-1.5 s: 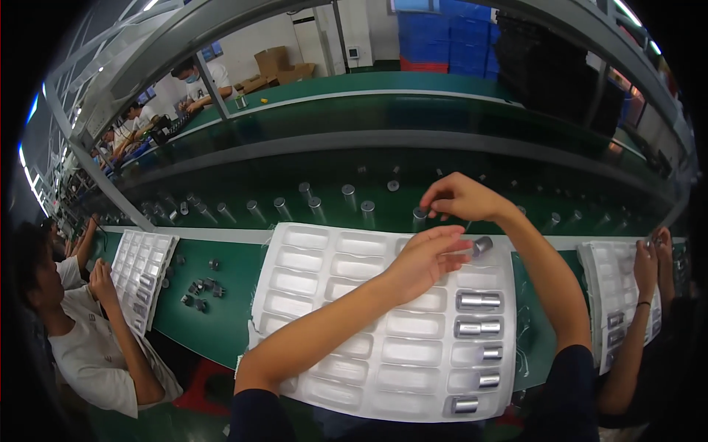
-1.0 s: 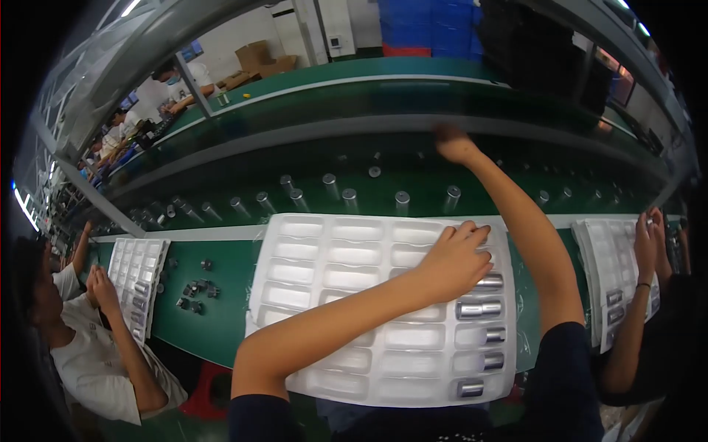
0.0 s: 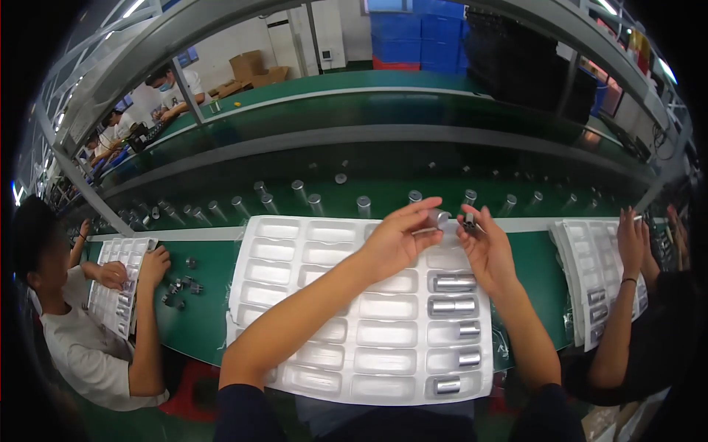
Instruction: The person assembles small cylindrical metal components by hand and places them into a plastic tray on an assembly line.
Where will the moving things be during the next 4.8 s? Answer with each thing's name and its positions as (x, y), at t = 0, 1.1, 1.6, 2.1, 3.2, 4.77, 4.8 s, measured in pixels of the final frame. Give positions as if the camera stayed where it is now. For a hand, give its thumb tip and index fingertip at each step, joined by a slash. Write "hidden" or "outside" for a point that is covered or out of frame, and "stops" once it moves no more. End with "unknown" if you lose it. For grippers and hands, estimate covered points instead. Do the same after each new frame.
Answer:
silver metal cylinder: (440, 220) (447, 236) (444, 242) (441, 243) (371, 174) (339, 178) (339, 178)
silver metal cylinder: (465, 283) (465, 283) (465, 283) (465, 283) (465, 283) (432, 231) (431, 229)
dark metal insert: (469, 222) (457, 239) (457, 246) hidden hidden hidden hidden
left hand: (425, 214)/(437, 201) (436, 236)/(444, 230) (438, 254)/(442, 229) (454, 254)/(460, 232) (379, 178)/(368, 173) (419, 215)/(432, 226) (420, 217)/(432, 227)
right hand: (484, 213)/(467, 210) (458, 253)/(463, 233) (457, 262)/(463, 240) (445, 268)/(452, 246) (601, 404)/(641, 403) (474, 216)/(458, 221) (474, 218)/(457, 222)

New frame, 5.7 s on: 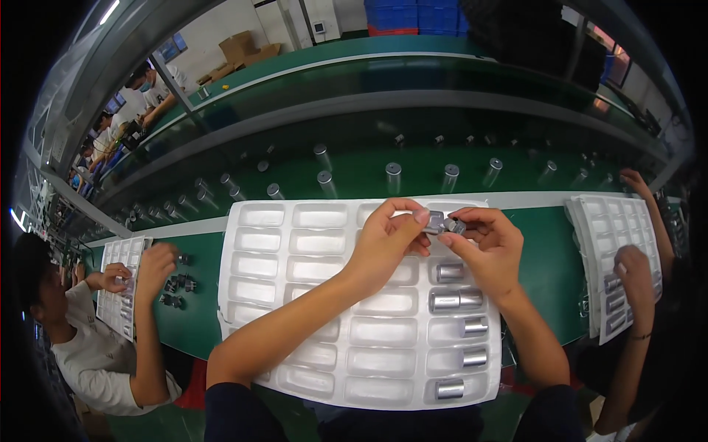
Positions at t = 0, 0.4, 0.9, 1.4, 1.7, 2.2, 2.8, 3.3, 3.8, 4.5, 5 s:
silver metal cylinder: (433, 222) (431, 225) (424, 232) (411, 239) (387, 194) (334, 167) (284, 180) stops
silver metal cylinder: (450, 272) (450, 272) (450, 272) (446, 270) (443, 270) (438, 268) (436, 178) (413, 177) (426, 186) (401, 181) (405, 190)
dark metal insert: hidden hidden hidden hidden hidden hidden hidden hidden (470, 157) (429, 170) (426, 192)
left hand: (422, 211)/(424, 210) (425, 211)/(423, 217) (435, 214)/(428, 219) (452, 234)/(444, 240) (399, 194)/(405, 205) (330, 171)/(327, 149) (435, 179)/(431, 171) (434, 185)/(425, 171) (437, 191)/(435, 176) (397, 192)/(400, 166) (399, 199)/(404, 172)
right hand: (447, 238)/(459, 209) (445, 244)/(450, 214) (451, 243)/(452, 217) (433, 272)/(446, 237) (427, 254)/(434, 222) (439, 286)/(441, 264) (430, 207)/(433, 183) (419, 146)/(411, 136) (473, 140)/(453, 134) (440, 190)/(439, 160) (429, 211)/(434, 180)

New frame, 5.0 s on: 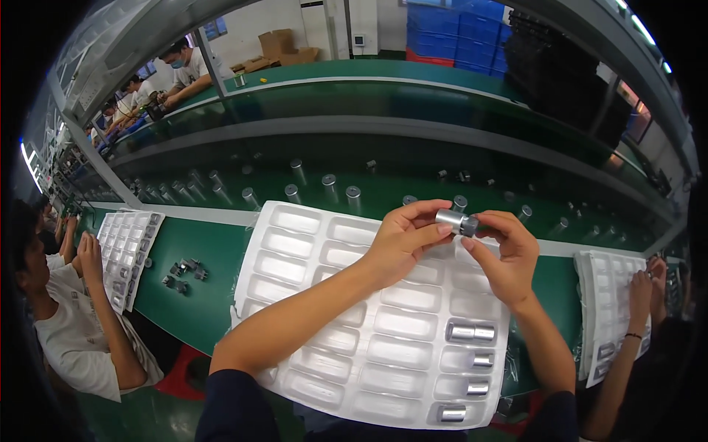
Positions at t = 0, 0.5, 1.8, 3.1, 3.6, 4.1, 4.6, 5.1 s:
silver metal cylinder: (450, 220) (447, 219) (395, 166) (415, 203) (422, 210) (379, 160) (380, 170) (356, 171)
dark metal insert: (469, 225) (467, 225) hidden (425, 206) (425, 212) hidden hidden hidden
left hand: (443, 227)/(450, 203) (444, 223)/(452, 205) (396, 158)/(415, 164) (403, 172)/(414, 197) (415, 182)/(416, 209) (400, 168)/(393, 167) (387, 170)/(375, 162) (383, 162)/(379, 141)
right hand: (468, 242)/(478, 216) (466, 242)/(474, 218) (480, 171)/(483, 161) (435, 219)/(437, 195) (431, 226)/(432, 205) (456, 146)/(459, 125) (444, 167)/(446, 156) (532, 213)/(517, 210)

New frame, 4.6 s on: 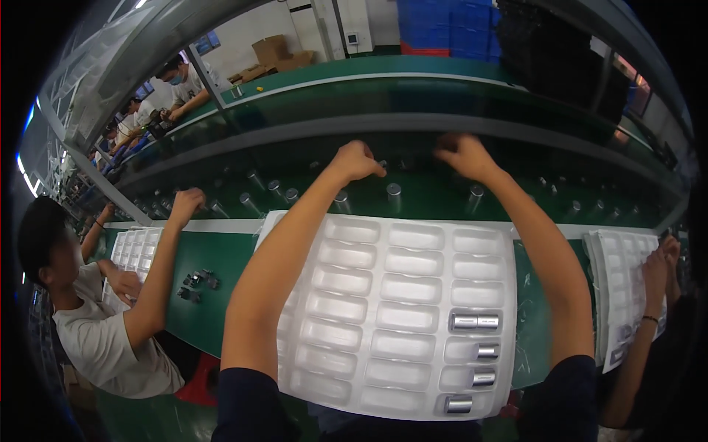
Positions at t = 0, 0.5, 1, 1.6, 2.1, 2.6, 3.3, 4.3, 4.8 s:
silver metal cylinder: (379, 167) (355, 170) (331, 174) stops
silver metal cylinder: (465, 322) (465, 322) (473, 323) (468, 243) (457, 245) (463, 243) (466, 249) (458, 247) (462, 252)
dark metal insert: hidden (521, 203) (516, 216) (492, 237) (492, 238) (486, 249) (487, 253) (484, 242) (485, 250)
left hand: (381, 168)/(369, 161) (374, 160)/(368, 140) (459, 334)/(466, 315) (454, 235)/(465, 220) (446, 230)/(457, 231) (445, 233)/(455, 220) (460, 254)/(460, 229) (467, 249)/(461, 225) (468, 254)/(467, 228)
right hand: (438, 159)/(440, 147) (529, 197)/(514, 196) (528, 210)/(514, 204) (498, 248)/(500, 220) (495, 253)/(499, 227) (488, 263)/(494, 243) (481, 266)/(491, 249) (489, 250)/(493, 236) (497, 250)/(497, 237)

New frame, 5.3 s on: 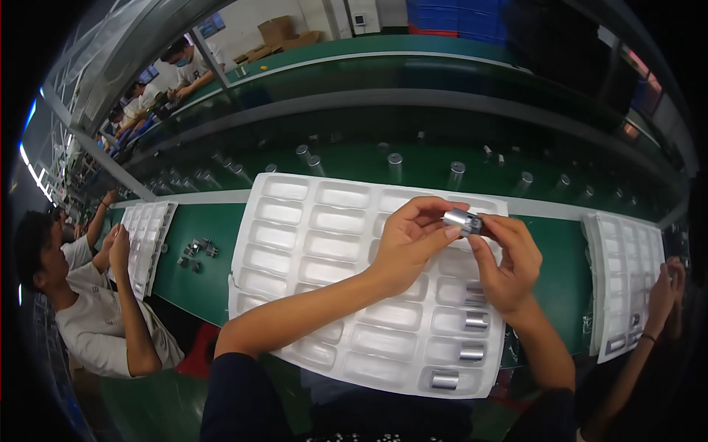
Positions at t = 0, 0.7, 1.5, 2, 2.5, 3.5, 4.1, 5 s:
silver metal cylinder: (457, 219) (450, 207) hidden hidden (303, 162) stops
silver metal cylinder: (475, 291) (475, 291) (475, 291) (475, 291) (472, 256) (477, 289) (473, 262) (473, 237)
dark metal insert: hidden hidden hidden (506, 179) (509, 210) (485, 219) (502, 212) (484, 239)
left hand: (456, 235)/(454, 209) (462, 227)/(465, 207) (343, 165)/(339, 156) (394, 181)/(406, 158) (470, 260)/(471, 250) (479, 247)/(473, 224) (467, 277)/(478, 254) (464, 231)/(471, 220)
right hand: (475, 239)/(486, 220) (454, 240)/(470, 217) (409, 145)/(402, 137) (518, 168)/(506, 171) (527, 199)/(506, 189) (486, 235)/(496, 211) (503, 226)/(509, 202) (486, 254)/(495, 229)

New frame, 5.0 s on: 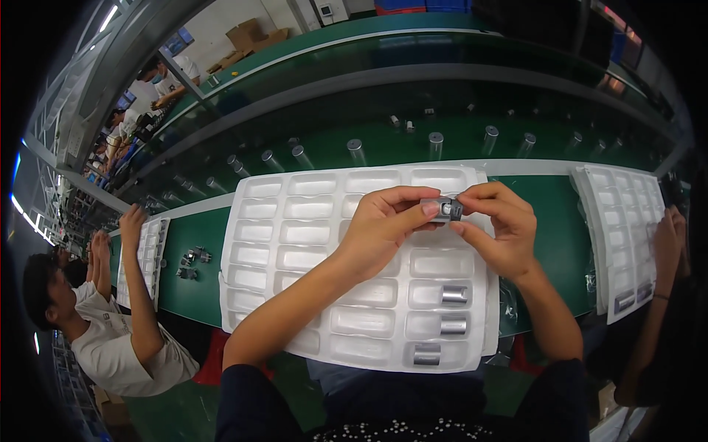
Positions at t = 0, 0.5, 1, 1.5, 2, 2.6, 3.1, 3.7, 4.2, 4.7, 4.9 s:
silver metal cylinder: (436, 209) (436, 203) (360, 143) (379, 142) (360, 158) stops
dark metal insert: hidden hidden hidden (377, 116) (500, 158) hidden hidden (537, 248) (497, 204) (466, 195) (474, 196)
left hand: (430, 204)/(438, 191) (453, 217)/(456, 188) (379, 149)/(380, 142) (383, 154)/(385, 143) (423, 212)/(429, 187) (449, 305)/(454, 286) outside (259, 420)/outside unknown
right hand: (459, 224)/(462, 197) (445, 231)/(452, 207) (433, 139)/(435, 112) (383, 118)/(385, 114) (511, 147)/(496, 148) (471, 202)/(466, 191) (493, 270)/(487, 255) (548, 234)/(532, 229) (510, 201)/(489, 192) (476, 202)/(463, 180) (485, 203)/(475, 180)

